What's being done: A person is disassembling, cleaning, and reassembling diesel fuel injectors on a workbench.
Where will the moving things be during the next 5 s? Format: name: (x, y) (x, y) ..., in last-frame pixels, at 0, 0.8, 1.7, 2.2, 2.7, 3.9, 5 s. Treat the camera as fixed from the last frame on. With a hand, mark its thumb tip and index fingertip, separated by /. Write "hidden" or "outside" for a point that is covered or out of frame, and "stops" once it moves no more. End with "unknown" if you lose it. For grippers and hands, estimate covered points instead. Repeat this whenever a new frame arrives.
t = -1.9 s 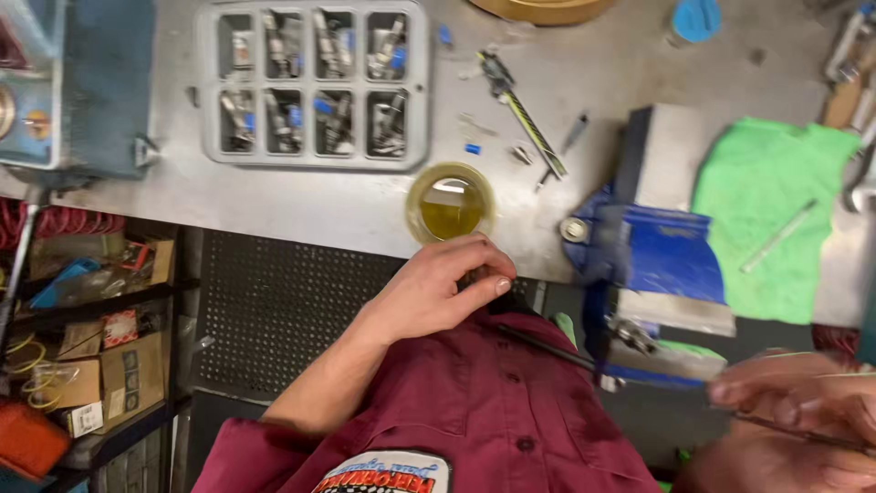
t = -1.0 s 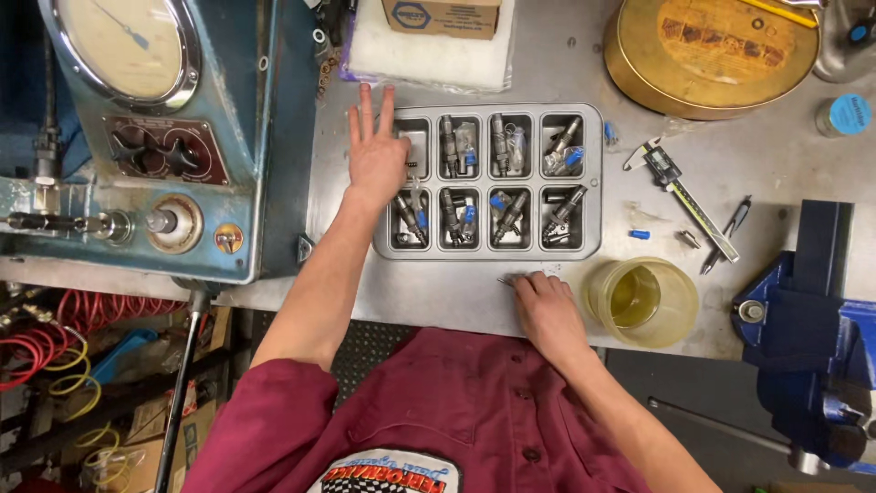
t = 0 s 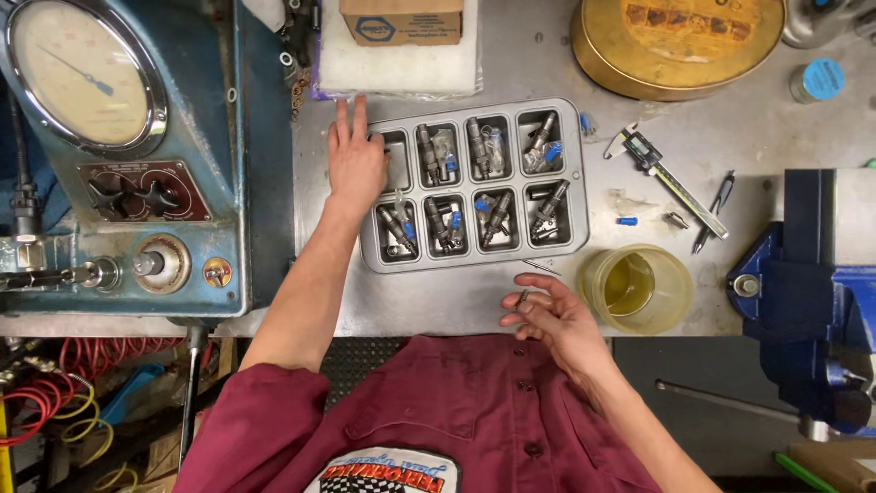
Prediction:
small dark coil spring: (523, 297) (802, 352) (821, 340) outside hidden hidden hidden
small round metal spacer disc with holes: hidden (608, 304) hidden hidden (716, 313) (745, 337) (652, 291)
left hand: (386, 162)/(377, 146) (597, 307)/(598, 292) (631, 281)/(634, 282) (623, 285)/(633, 288) (705, 318)/(704, 306) (763, 347)/(771, 326) (387, 157)/(385, 152)
right hand: (522, 309)/(517, 283) (807, 355)/(821, 345) (787, 343)/(782, 331) outside outside (726, 331)/(700, 318) (657, 304)/(642, 291)

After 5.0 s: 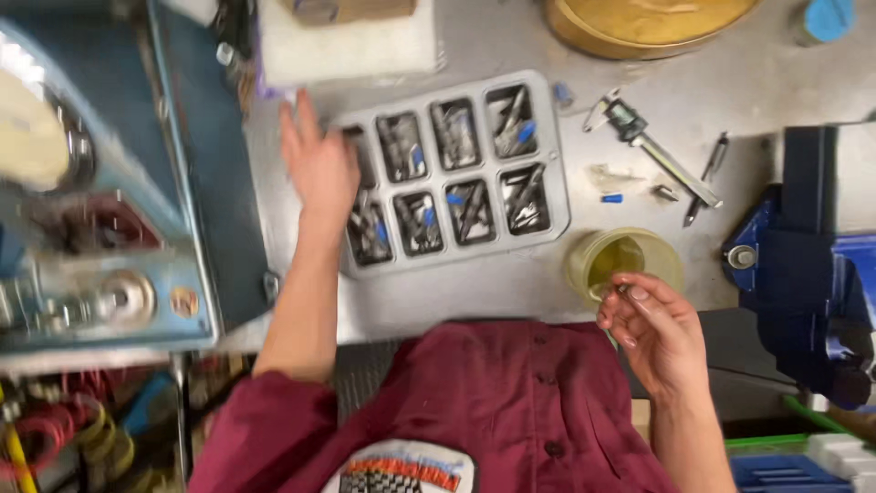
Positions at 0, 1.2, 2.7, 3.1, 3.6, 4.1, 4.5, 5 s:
small round metal spacer disc with holes: (624, 289) outside outside outside outside outside outside outside
left hand: (341, 159)/(339, 154) (689, 288)/(683, 280) outside outside outside outside outside outside
right hand: (632, 300)/(617, 286) outside outside outside outside outside outside outside

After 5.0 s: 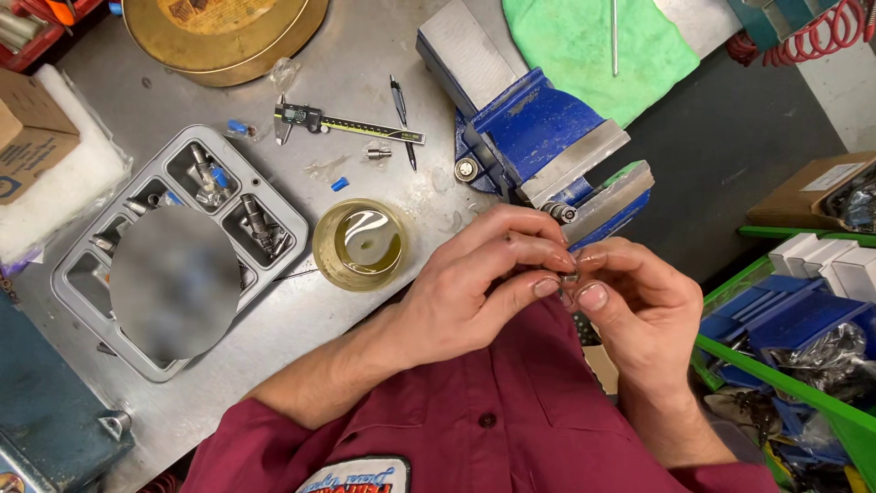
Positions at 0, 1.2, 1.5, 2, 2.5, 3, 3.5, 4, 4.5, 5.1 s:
small round metal spacer disc with holes: (569, 278) (532, 294) (529, 293) (479, 313) (370, 337) (275, 363) (272, 362) (311, 356) (396, 340) (600, 221)
left hand: (557, 277)/(571, 257) (516, 291)/(530, 277) (511, 303)/(517, 277) (464, 316)/(475, 296) (354, 343)/(354, 319) (249, 370)/(241, 354) (230, 383)/(219, 365) (285, 358)/(279, 342) (385, 326)/(390, 322) (522, 218)/(531, 212)
right hand: (582, 289)/(585, 265) (545, 307)/(529, 290) (530, 303)/(541, 284) (482, 324)/(503, 299) (384, 339)/(393, 326) (291, 367)/(301, 344) (300, 360)/(306, 353) (331, 359)/(344, 334) (396, 348)/(409, 323) (594, 225)/(610, 223)

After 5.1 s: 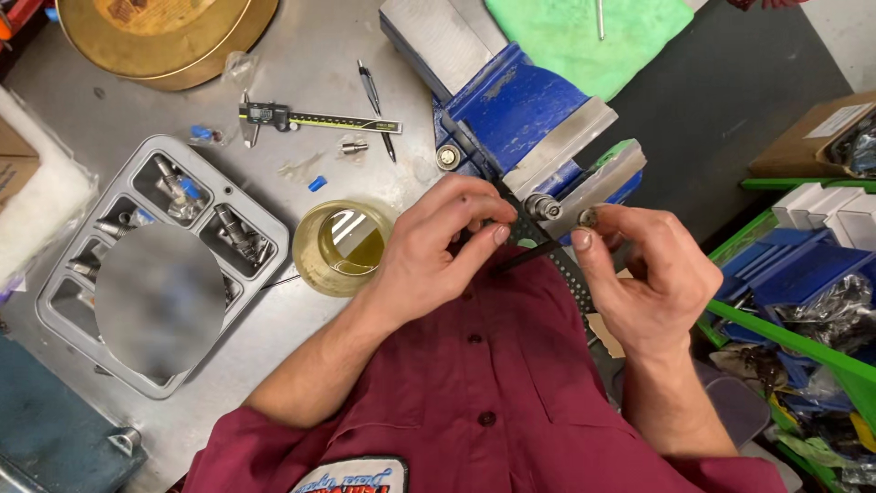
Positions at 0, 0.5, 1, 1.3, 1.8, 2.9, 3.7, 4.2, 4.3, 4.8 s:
small round metal spacer disc with holes: (587, 218) (554, 211) (559, 209) (559, 210) (555, 209) (545, 209) (556, 212) (610, 201) (618, 200) (608, 165)
left hand: (502, 225)/(511, 218) (535, 206)/(553, 195) (552, 197)/(554, 197) (547, 203)/(556, 196) (533, 217)/(550, 196) (227, 380)/(241, 362) (290, 342)/(303, 327) (479, 274)/(488, 244) (492, 240)/(526, 216) (483, 247)/(506, 241)
right hand: (581, 223)/(598, 220) (553, 216)/(573, 225) (554, 218)/(572, 214) (566, 215)/(575, 205) (566, 225)/(569, 218) (545, 217)/(549, 198) (552, 218)/(557, 196) (606, 207)/(616, 186) (616, 208)/(623, 188) (606, 178)/(605, 153)

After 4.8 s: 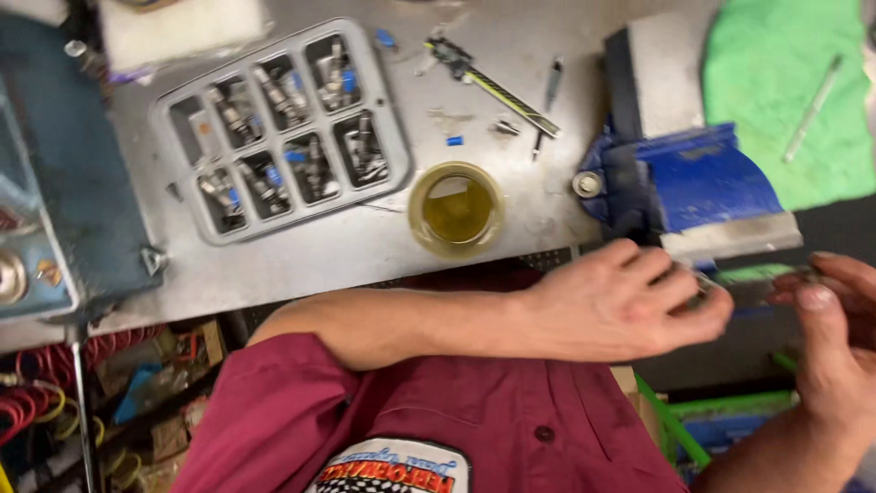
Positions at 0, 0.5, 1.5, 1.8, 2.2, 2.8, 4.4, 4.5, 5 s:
small round metal spacer disc with holes: (808, 277) (613, 251) (310, 212) (303, 207) hidden hidden hidden hidden (724, 298)
left hand: (682, 285)/(716, 293) (407, 268)/(418, 242) (170, 146)/(182, 158) (140, 153)/(151, 140) (85, 166)/(71, 136) (87, 196)/(88, 178) (336, 175)/(344, 167) (351, 180)/(369, 174) (372, 166)/(373, 168)
right hand: (800, 288)/(809, 264) (585, 246)/(594, 223) (310, 218)/(314, 209) (302, 214)/(305, 204) (327, 204)/(328, 194) (403, 132)/(407, 126) (796, 238)/(794, 214) (791, 275)/(786, 250) (736, 308)/(732, 287)

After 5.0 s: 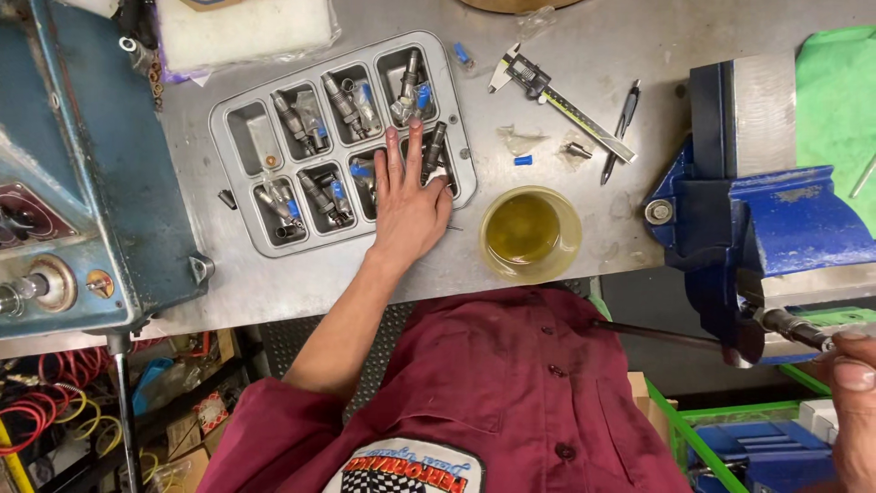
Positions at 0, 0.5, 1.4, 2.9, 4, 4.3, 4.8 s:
small round metal spacer disc with holes: (829, 348) (826, 347) (820, 345) (705, 343) (711, 344) (706, 340) (694, 337)
left hand: (446, 189)/(444, 188) (435, 203)/(439, 200) (445, 202)/(438, 207) (433, 181)/(429, 187) (444, 198)/(444, 201) (426, 181)/(429, 184) (433, 163)/(437, 169)

